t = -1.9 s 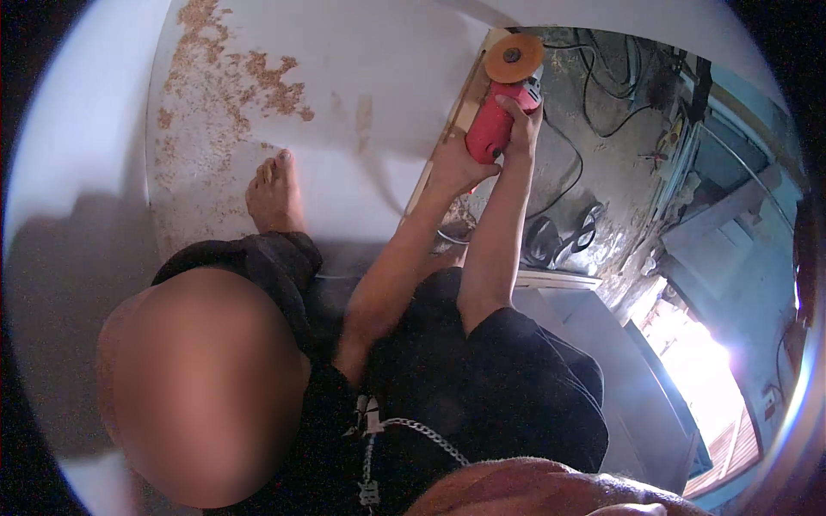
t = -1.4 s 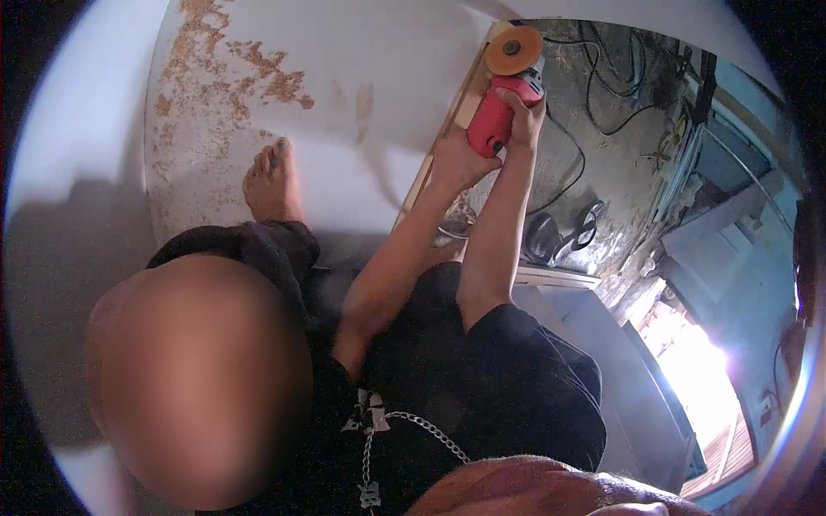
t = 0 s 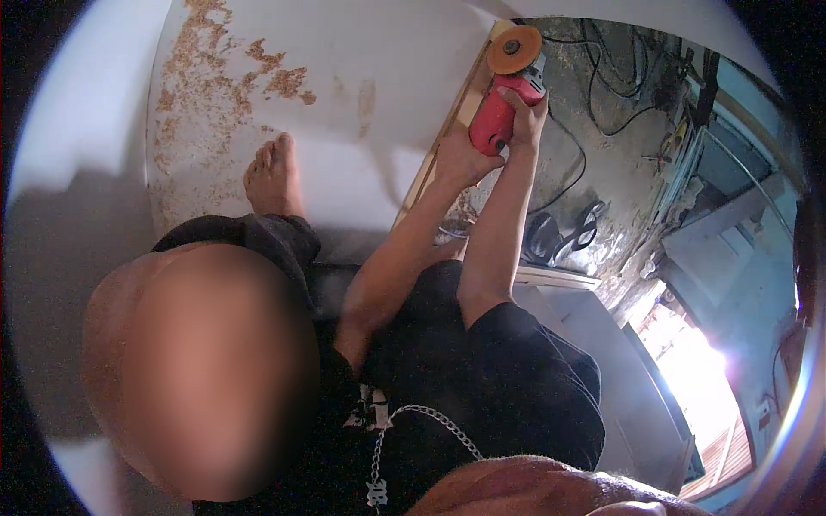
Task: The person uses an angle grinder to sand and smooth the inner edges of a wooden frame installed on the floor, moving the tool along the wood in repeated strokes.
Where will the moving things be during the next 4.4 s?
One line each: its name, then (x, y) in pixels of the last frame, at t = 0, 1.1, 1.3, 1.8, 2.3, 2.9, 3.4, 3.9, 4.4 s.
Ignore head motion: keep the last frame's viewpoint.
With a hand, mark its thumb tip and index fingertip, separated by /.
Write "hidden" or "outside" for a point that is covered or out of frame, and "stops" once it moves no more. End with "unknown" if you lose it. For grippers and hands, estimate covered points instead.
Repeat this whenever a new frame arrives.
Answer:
left hand: (503, 162)/(477, 146) (505, 162)/(472, 140) (506, 163)/(473, 142) (501, 162)/(472, 141) (501, 160)/(475, 142) (502, 160)/(473, 140) stops

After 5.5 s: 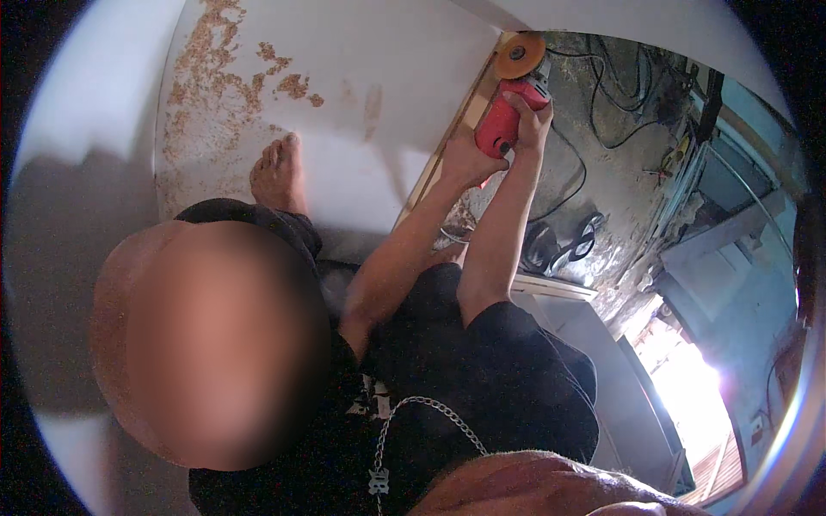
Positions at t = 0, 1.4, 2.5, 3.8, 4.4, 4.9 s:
red angle grinder with orange disc: (514, 95) (525, 93) (524, 88) (518, 80) (523, 79) (526, 87)
left hand: (509, 167)/(482, 149) (517, 160)/(492, 135) (522, 155)/(494, 138) (520, 149)/(493, 122) (520, 143)/(493, 125) (521, 152)/(497, 134)
right hand: (512, 94)/(529, 83) (518, 86)/(534, 78) (519, 83)/(537, 72) (516, 76)/(538, 68) (516, 73)/(538, 63) (516, 80)/(537, 70)

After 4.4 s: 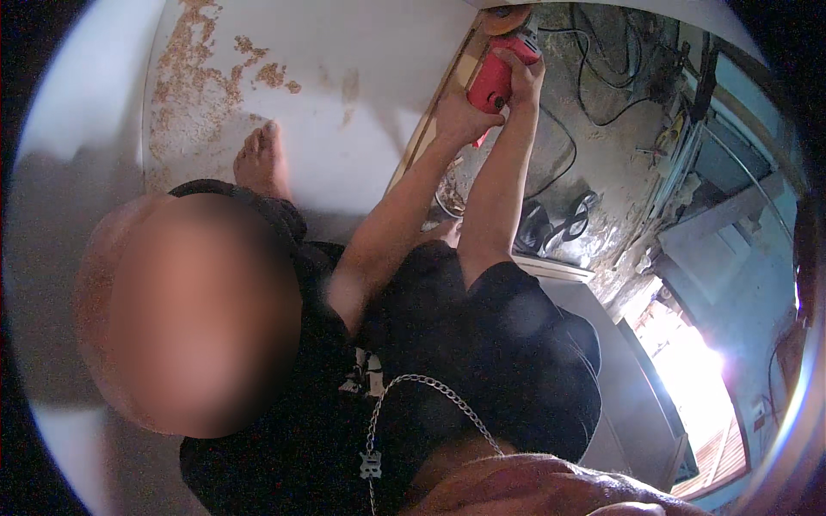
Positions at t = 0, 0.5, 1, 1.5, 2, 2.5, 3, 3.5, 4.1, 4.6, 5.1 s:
red angle grinder with orange disc: (502, 55) (505, 63) (502, 65) (505, 72) (503, 70) (505, 70) (499, 76) (492, 75) (495, 76) stops
left hand: (502, 119)/(474, 102) (503, 128)/(478, 112) (500, 132)/(469, 110) (499, 139)/(470, 123) (499, 141)/(469, 125) (500, 136)/(472, 121) (494, 148)/(471, 131) (489, 145)/(458, 122) (491, 146)/(460, 126) (492, 147)/(462, 125) (495, 146)/(469, 126)
right hand: (494, 49)/(518, 39) (494, 56)/(516, 45) (492, 59)/(514, 49) (490, 66)/(514, 56) (492, 63)/(512, 55) (500, 63)/(516, 54) (489, 71)/(513, 60) (485, 72)/(505, 59) (485, 73)/(508, 59) stops

